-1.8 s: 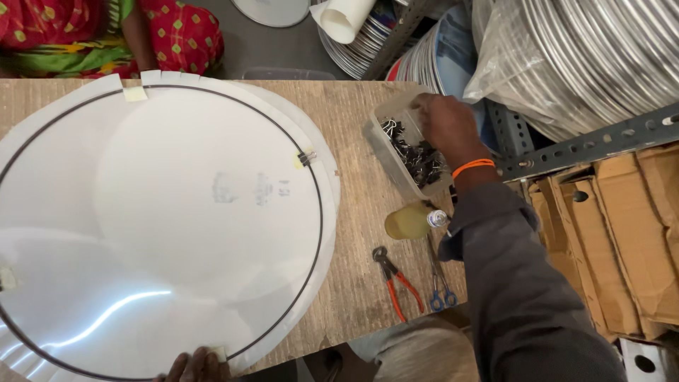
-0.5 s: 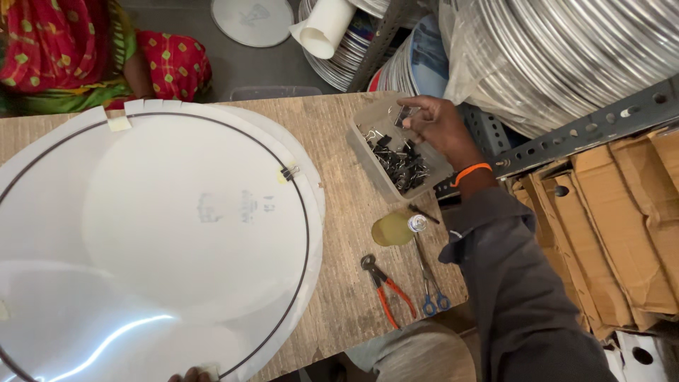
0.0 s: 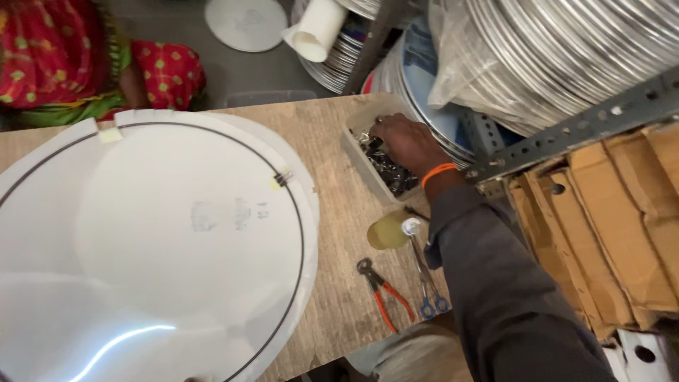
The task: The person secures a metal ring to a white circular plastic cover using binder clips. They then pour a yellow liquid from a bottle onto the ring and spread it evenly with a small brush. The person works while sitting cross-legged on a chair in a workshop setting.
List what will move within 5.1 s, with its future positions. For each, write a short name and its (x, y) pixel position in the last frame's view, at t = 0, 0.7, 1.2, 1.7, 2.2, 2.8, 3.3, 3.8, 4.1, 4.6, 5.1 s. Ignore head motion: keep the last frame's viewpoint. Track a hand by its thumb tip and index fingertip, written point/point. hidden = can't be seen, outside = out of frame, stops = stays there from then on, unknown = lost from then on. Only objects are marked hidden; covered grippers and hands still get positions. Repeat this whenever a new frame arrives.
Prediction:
black binder clip: hidden (361, 133) (218, 348) (70, 343) (113, 119) (127, 120) (112, 128) stops
right hand: (386, 146)/(373, 135) (372, 135)/(365, 131) (219, 331)/(215, 327) (96, 339)/(89, 315) (129, 101)/(129, 99) (140, 110)/(135, 105) (144, 113)/(133, 94) (424, 126)/(423, 133) (422, 154)/(420, 155) (438, 128)/(432, 124) (427, 139)/(423, 132)

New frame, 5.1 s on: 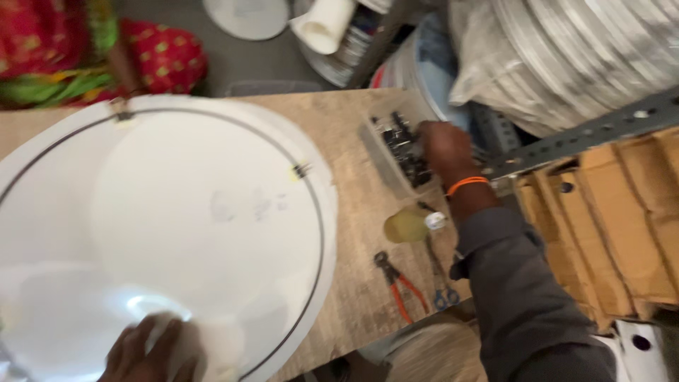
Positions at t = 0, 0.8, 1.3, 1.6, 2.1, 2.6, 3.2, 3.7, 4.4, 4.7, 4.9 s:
black binder clip: hidden (257, 362) outside outside outside outside outside outside outside outside outside
black binder clip: hidden (264, 357) outside outside outside outside outside hidden hidden hidden hidden
left hand: (191, 348)/(176, 315) outside/(257, 357) outside outside outside outside outside outside outside outside outside
right hand: (424, 140)/(420, 133) (287, 365)/(283, 355) outside outside outside outside outside (427, 207)/(432, 189) outside outside outside

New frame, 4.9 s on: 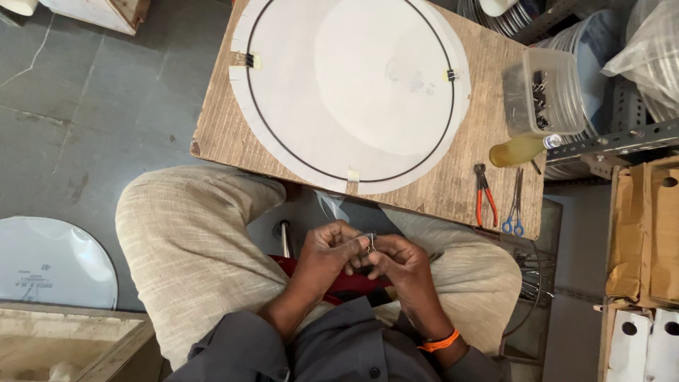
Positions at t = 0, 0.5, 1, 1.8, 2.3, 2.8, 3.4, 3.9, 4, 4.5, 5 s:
white plastic cover with metal ring: (350, 74) (350, 74) (360, 75) (362, 98) (366, 105) (363, 103) stops
black binder clip: (369, 243) (368, 239) (367, 242) (367, 231) (376, 216) (375, 213) (372, 216) (374, 214) (374, 214) (373, 210) (374, 208)
left hand: (363, 239)/(361, 244) (346, 228)/(350, 232) (327, 179)/(327, 198) (336, 195)/(331, 208) (351, 204)/(343, 218) (350, 205)/(346, 216) (348, 202)/(344, 211) (348, 204)/(345, 212) stops
right hand: (373, 253)/(368, 244) (375, 249)/(371, 247) (372, 250)/(372, 253) (373, 239)/(371, 246) (380, 226)/(379, 232) (378, 222)/(378, 228) (374, 230)/(372, 237) (378, 225)/(378, 233) (379, 222)/(378, 231) (379, 218)/(375, 222) (379, 214)/(377, 223)

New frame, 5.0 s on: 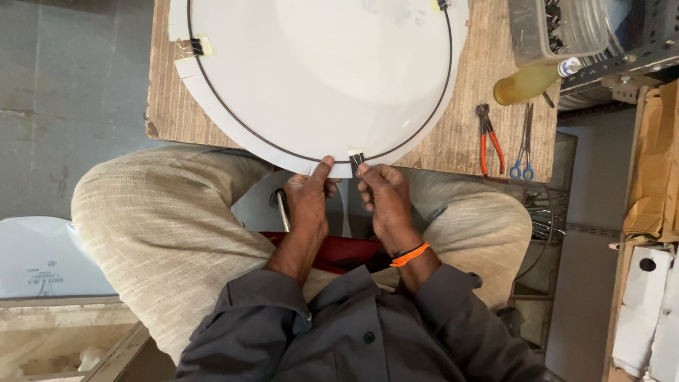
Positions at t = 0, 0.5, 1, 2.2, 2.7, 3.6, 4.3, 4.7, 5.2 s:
white plastic cover with metal ring: (320, 36) (320, 37) (313, 33) (316, 36) (317, 3) outside outside outside outside
smaller white plastic disc: (371, 15) (371, 15) (371, 15) (371, 15) (371, 15) (371, 15) (371, 15) (368, 17) (344, 61)
black binder clip: (356, 161) (357, 162) (348, 162) (318, 174) (277, 141) (248, 62) outside outside (253, 64)
left hand: (330, 160)/(331, 169) (328, 158)/(329, 170) (320, 158)/(321, 173) (277, 161)/(266, 159) (230, 124)/(220, 120) (213, 43)/(227, 42) (200, 12)/(202, 15) outside (295, 95)/(293, 103)
right hand: (363, 167)/(362, 177) (363, 164)/(354, 180) (358, 168)/(347, 187) (447, 138)/(441, 116) (448, 60)/(447, 49) (469, 71)/(469, 69) (383, 114)/(395, 81) (352, 103)/(374, 58) (368, 161)/(375, 137)

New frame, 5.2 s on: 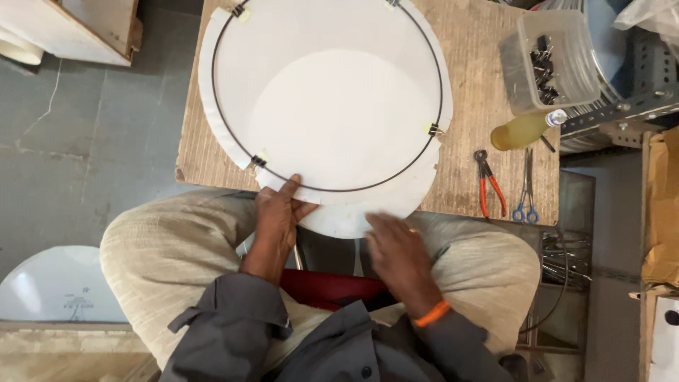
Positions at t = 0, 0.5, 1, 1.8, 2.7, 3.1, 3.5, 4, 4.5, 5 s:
white plastic cover with metal ring: (327, 83) (346, 84) (346, 84) (335, 88) (304, 33) (378, 24) (318, 73) (338, 73) (331, 102) (327, 93)
smaller white plastic disc: (344, 143) (342, 148) (353, 156) (331, 157) outside (339, 137) (324, 151) (339, 123) (337, 143) (336, 138)
black binder clip: (394, 2) (404, 2) (414, 1) outside hidden hidden hidden outside (410, 22) (407, 14)
black binder clip: (258, 161) (272, 162) (272, 162) (255, 152) hidden hidden hidden (254, 142) (253, 168) (250, 163)
left hand: (298, 175)/(298, 180) (277, 211)/(264, 208) (295, 203)/(300, 207) (296, 217)/(298, 213) (151, 277)/(144, 242) (344, 211)/(350, 191) (329, 222)/(349, 204) (311, 234)/(312, 240) (315, 225)/(315, 234) (312, 218)/(313, 229)
right hand: (365, 234)/(372, 212) (402, 229)/(398, 226) (402, 227)/(404, 233) (358, 205)/(351, 184) (340, 40)/(344, 40) (315, 69)/(322, 69) (360, 124)/(366, 120) (350, 196)/(347, 177) (459, 218)/(461, 214) (352, 212)/(345, 194)

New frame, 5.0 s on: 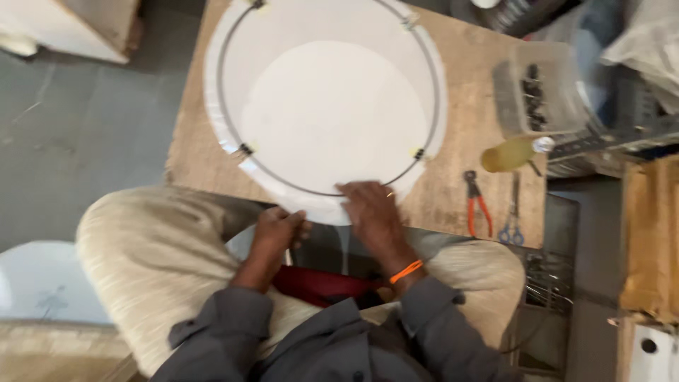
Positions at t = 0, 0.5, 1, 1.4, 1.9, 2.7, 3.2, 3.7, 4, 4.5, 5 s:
bottle of yellow liquid: (511, 155) (511, 155) (511, 155) (511, 155) (511, 155) (513, 149) (403, 246) (360, 306) (353, 300) (344, 303) (346, 293)
left hand: (302, 211)/(302, 221) (294, 208)/(300, 216) (290, 207)/(295, 218) (287, 210)/(289, 221) (293, 239)/(287, 245) (285, 249)/(277, 257) (345, 239)/(348, 221) (369, 283)/(373, 259) (365, 283)/(355, 263) (354, 287)/(336, 266) (354, 280)/(344, 261)
right hand: (342, 207)/(337, 188) (341, 193)/(335, 191) (335, 197)/(335, 192) (335, 194)/(332, 191) (383, 196)/(384, 185) (489, 152)/(522, 136) (389, 264)/(398, 220) (363, 309)/(362, 255) (351, 297)/(367, 250) (353, 300)/(363, 252) (357, 292)/(366, 245)

